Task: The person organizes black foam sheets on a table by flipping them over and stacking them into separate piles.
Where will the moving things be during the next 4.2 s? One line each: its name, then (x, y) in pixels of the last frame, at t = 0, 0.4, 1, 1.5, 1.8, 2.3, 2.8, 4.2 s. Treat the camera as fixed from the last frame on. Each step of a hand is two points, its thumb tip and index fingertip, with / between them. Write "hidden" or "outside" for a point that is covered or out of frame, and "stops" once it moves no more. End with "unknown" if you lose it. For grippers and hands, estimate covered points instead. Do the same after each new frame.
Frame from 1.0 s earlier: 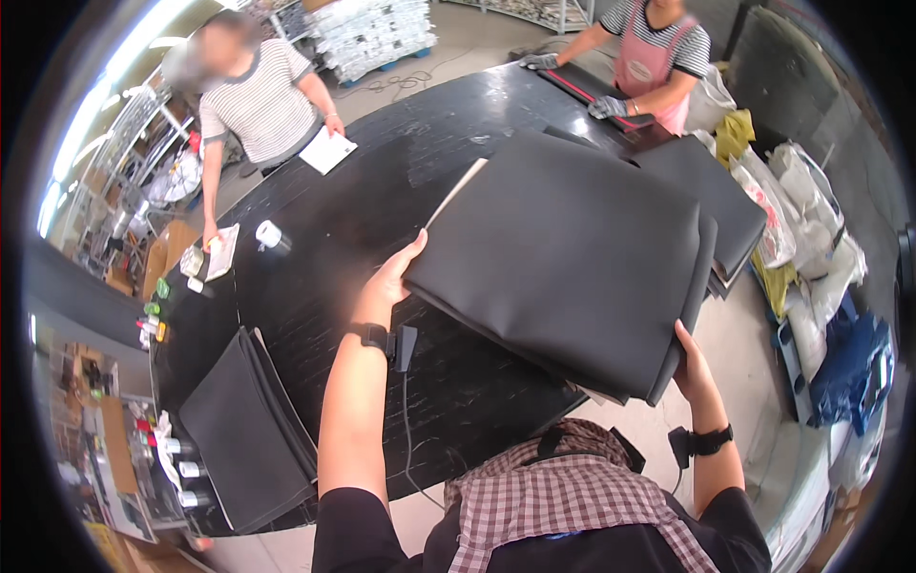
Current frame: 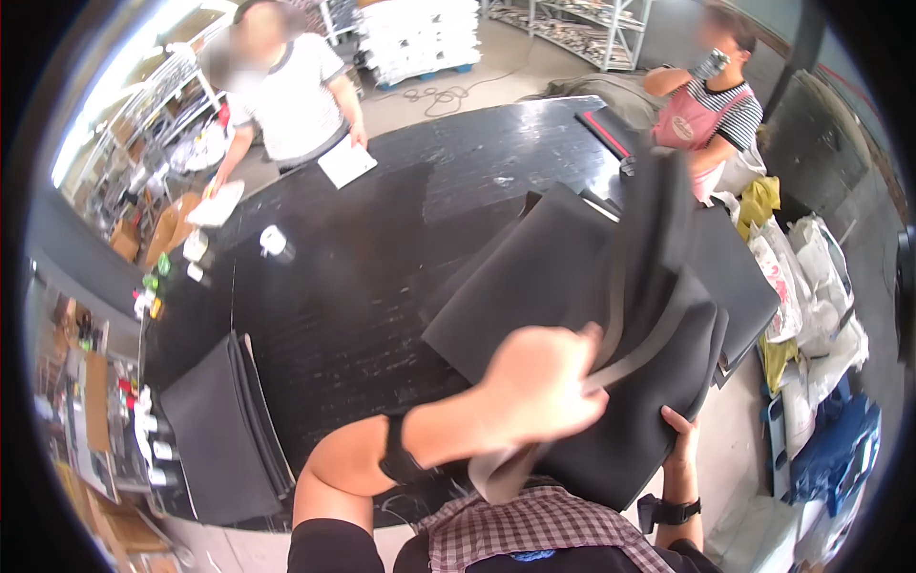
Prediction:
folded bunch of black foam sheets: (641, 370) (615, 392) (264, 465) (217, 444) (230, 439) (214, 423) stops
folded bunch of black foam sheets: (532, 281) (532, 281) (532, 281) (532, 281) (532, 281) (532, 281) (567, 314) (555, 338)
left hand: (589, 386)/(582, 344) (560, 449)/(554, 394) (212, 526)/(215, 509) (185, 496)/(199, 505) (182, 496)/(197, 488) (169, 475)/(168, 466) (439, 286)/(428, 266) (477, 236)/(477, 262)
right hand: (664, 407)/(670, 383) (717, 441)/(728, 405) (393, 495)/(407, 436) (247, 437)/(257, 415) (256, 424)/(275, 407) (449, 424)/(450, 411) (645, 369)/(661, 374) (679, 406)/(683, 400)

